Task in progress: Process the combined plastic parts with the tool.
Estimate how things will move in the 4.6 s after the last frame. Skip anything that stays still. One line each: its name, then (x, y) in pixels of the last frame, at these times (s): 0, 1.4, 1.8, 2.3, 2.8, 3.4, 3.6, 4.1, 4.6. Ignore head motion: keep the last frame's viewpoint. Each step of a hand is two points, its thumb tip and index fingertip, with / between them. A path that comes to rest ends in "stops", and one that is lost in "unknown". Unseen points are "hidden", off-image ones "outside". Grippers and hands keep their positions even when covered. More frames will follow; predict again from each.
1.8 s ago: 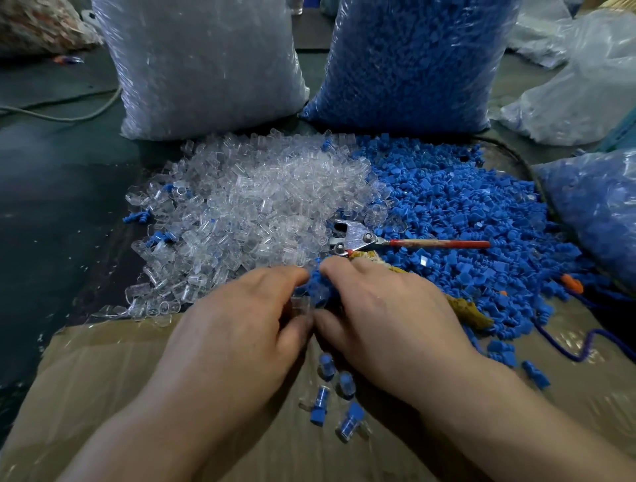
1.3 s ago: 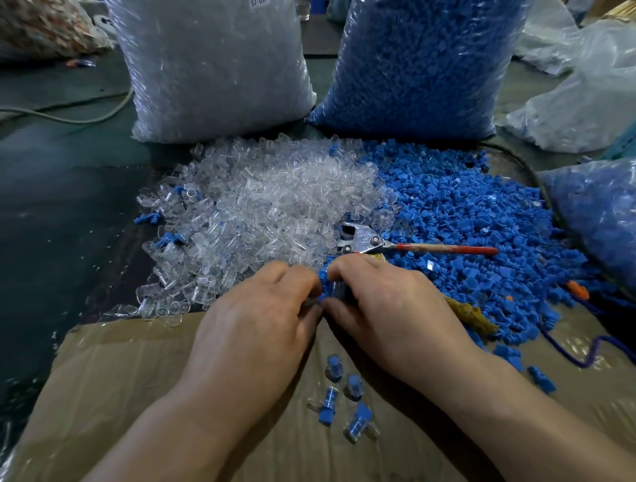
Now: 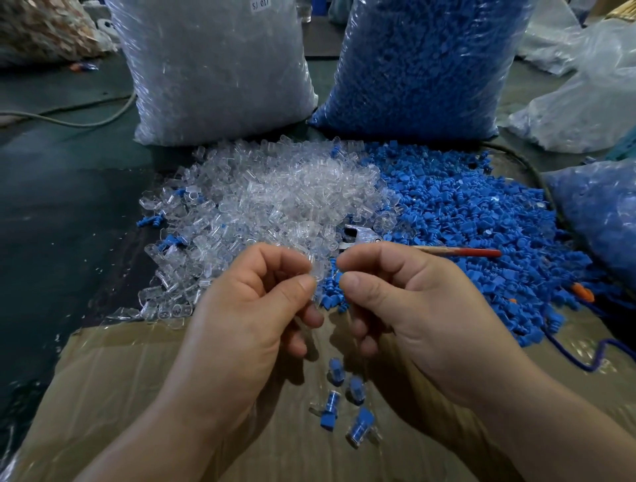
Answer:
pliers with red and yellow handles: (394, 246) (392, 263) (393, 251) (374, 272) (373, 278) (373, 283) (377, 272) (386, 255) (391, 250)
blue and clear plastic part: (318, 272) (313, 273) (313, 275) (295, 262) (298, 261) (298, 261) (297, 265) (318, 291) (325, 289)
left hand: (313, 278)/(317, 274) (316, 292)/(314, 273) (316, 294)/(317, 276) (293, 280)/(293, 262) (295, 283)/(298, 264) (293, 282)/(297, 263) (290, 278)/(296, 265) (315, 296)/(321, 284) (319, 280)/(321, 312)
right hand: (339, 280)/(338, 277) (400, 285)/(408, 223) (402, 268)/(400, 226) (393, 301)/(375, 250) (389, 315)/(366, 250) (387, 315)/(362, 271) (393, 302)/(379, 250) (358, 271)/(368, 250) (332, 289)/(341, 302)

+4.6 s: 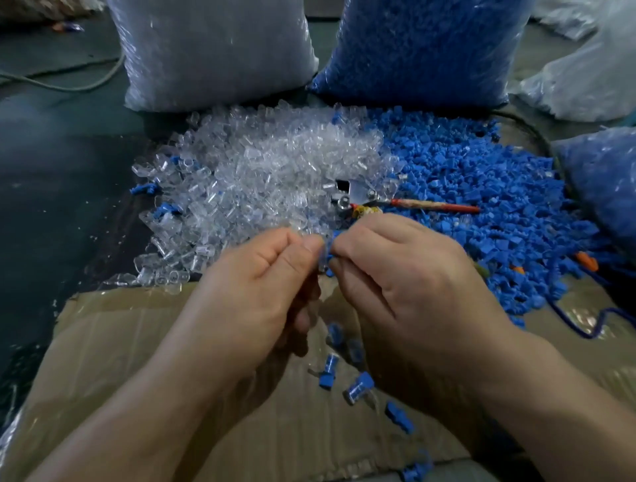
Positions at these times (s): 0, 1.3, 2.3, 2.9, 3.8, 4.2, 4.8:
blue and clear plastic part: (326, 254) (379, 369) stops
left hand: (320, 243)/(322, 278) (344, 310)/(333, 319) (414, 427)/(427, 361) (405, 412)/(404, 376) (410, 344)/(401, 317) (336, 283)/(327, 239) (333, 303)/(340, 269)
right hand: (334, 254)/(342, 268) (371, 461)/(399, 427) (456, 406)/(441, 387) (480, 313)/(528, 278) (356, 250)/(376, 250) (332, 306)/(359, 283) (339, 275)/(346, 277)

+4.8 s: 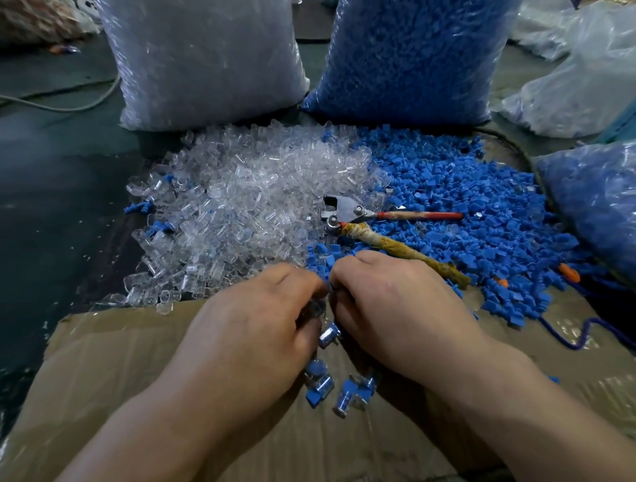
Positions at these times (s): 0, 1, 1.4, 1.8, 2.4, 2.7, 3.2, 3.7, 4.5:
pliers with red and yellow handles: (383, 234) (383, 234) (383, 234) (383, 234) (383, 234) (383, 234) (378, 236) (378, 205) (363, 259)
blue and clear plastic part: hidden (314, 288) (310, 275) (304, 272) (316, 261) (301, 251) (302, 256) (296, 250) (287, 242)
left hand: (324, 319)/(331, 285) (335, 317)/(325, 272) (333, 300)/(311, 264) (326, 297)/(302, 256) (330, 280)/(327, 245) (306, 275)/(308, 254) (300, 272)/(305, 253) (299, 266)/(298, 248) (285, 261)/(291, 240)
right hand: (330, 291)/(337, 293) (348, 286)/(342, 278) (316, 278)/(309, 264) (312, 278)/(299, 267) (329, 267)/(311, 255) (368, 255)/(386, 185) (365, 259)/(378, 203) (385, 233)/(388, 192) (365, 285)/(352, 237)

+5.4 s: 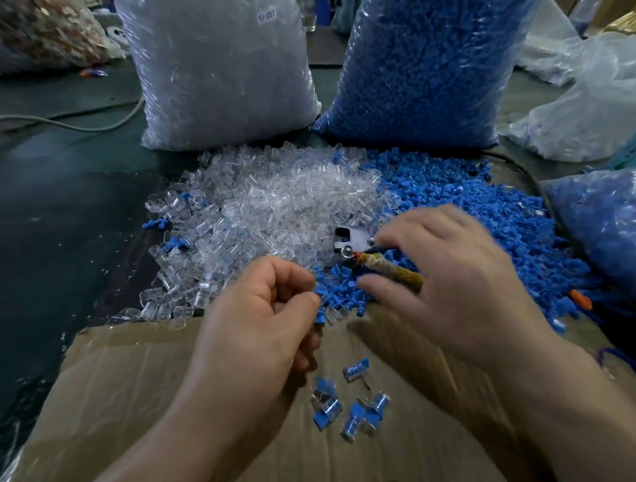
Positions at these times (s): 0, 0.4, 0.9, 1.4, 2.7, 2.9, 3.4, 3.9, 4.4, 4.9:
pliers with red and yellow handles: (388, 261) (391, 245) stops
blue and clear plastic part: (317, 292) (329, 284) (308, 347) (274, 399) stops
blue and clear plastic part: hidden hidden hidden hidden (330, 292) (303, 275) (299, 269) (310, 281) (326, 290) (327, 287)
left hand: (318, 297)/(326, 291) (323, 273)/(326, 294) (305, 337)/(313, 324) (321, 323)/(312, 308) (337, 292)/(332, 275) (302, 280)/(303, 274) (306, 284)/(313, 265) (322, 302)/(327, 277) (339, 308)/(331, 281) (321, 308)/(325, 288)
right hand: (359, 273)/(371, 245) (340, 287)/(349, 301) (354, 295)/(380, 313) (311, 311)/(328, 296) (329, 301)/(325, 268) (331, 310)/(341, 292) (340, 307)/(344, 312) (341, 305)/(346, 306) (339, 293)/(325, 285) (333, 287)/(328, 289)

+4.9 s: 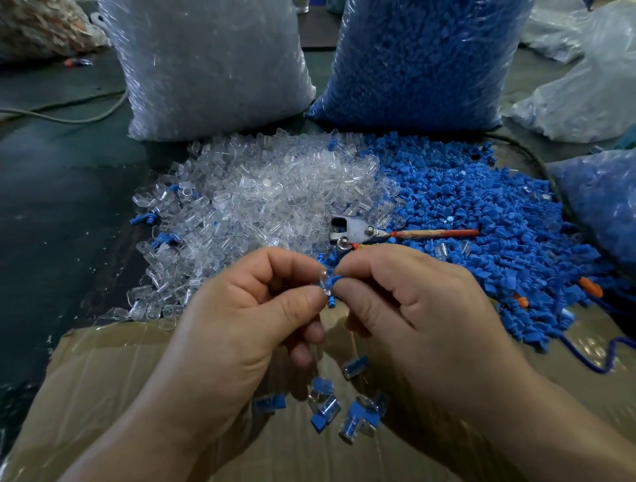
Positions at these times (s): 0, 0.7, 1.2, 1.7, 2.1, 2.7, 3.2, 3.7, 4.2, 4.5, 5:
pliers with red and yellow handles: (393, 238) (393, 238) (393, 238) (393, 249) (389, 249) (380, 282) (383, 287) (390, 276) (385, 255) (407, 261) (407, 261)
blue and clear plastic part: (329, 282) (330, 288) (323, 288) (311, 273) (307, 272) (306, 274) (306, 278) (301, 268) (317, 287) (333, 286) (348, 297)
left hand: (323, 305)/(326, 284) (337, 305)/(344, 280) (334, 303)/(330, 280) (311, 293)/(311, 274) (307, 286)/(307, 270) (300, 293)/(308, 265) (301, 291)/(311, 271) (298, 283)/(300, 266) (313, 290)/(319, 280) (331, 277)/(330, 279) (343, 304)/(348, 292)
right hand: (335, 282)/(329, 283) (333, 300)/(330, 293) (344, 298)/(329, 239) (385, 276)/(394, 219) (405, 281)/(390, 228) (383, 310)/(369, 254) (389, 314)/(372, 262) (383, 301)/(374, 246) (353, 278)/(359, 249) (343, 286)/(354, 297) (351, 310)/(365, 344)

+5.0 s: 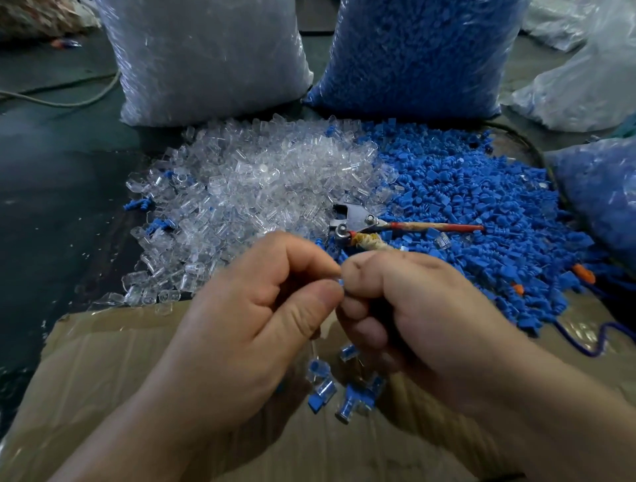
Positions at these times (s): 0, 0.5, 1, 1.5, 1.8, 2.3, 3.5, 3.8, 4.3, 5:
blue and clear plastic part: (340, 282) (331, 350) (327, 358) (324, 365) stops
left hand: (335, 289)/(341, 278) (329, 340)/(328, 339) (369, 360)/(353, 345) (316, 294)/(294, 276) (318, 298)/(298, 288) (317, 299)/(318, 267) (305, 274)/(288, 275) (316, 285)/(313, 272) (315, 283)/(300, 263) (320, 296)/(306, 274)
right hand: (343, 295)/(357, 330) (518, 289)/(519, 280) (469, 323)/(488, 314) (428, 301)/(435, 307) (379, 279)/(384, 285) (334, 271)/(325, 268) (341, 270)/(324, 265) (331, 278)/(319, 251) (325, 275)/(294, 237) (384, 261)/(386, 212)

